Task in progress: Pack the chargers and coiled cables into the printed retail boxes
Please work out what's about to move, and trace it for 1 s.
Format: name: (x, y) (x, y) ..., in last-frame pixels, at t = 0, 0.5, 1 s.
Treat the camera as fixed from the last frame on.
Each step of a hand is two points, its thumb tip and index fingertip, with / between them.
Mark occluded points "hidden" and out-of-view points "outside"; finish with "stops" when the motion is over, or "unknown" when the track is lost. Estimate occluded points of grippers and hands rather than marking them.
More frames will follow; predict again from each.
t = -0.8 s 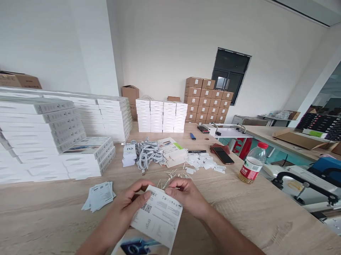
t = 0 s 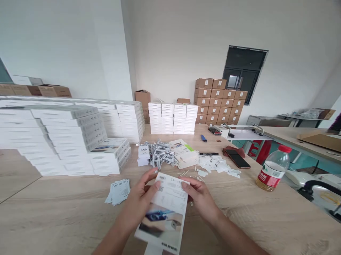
white printed retail box: (163, 212) (171, 184) (112, 148)
left hand: (158, 180)/(156, 169) (163, 207)/(170, 179) (117, 145)/(115, 139)
right hand: (182, 182)/(177, 178) (188, 175)/(185, 167) (174, 203)/(162, 201)

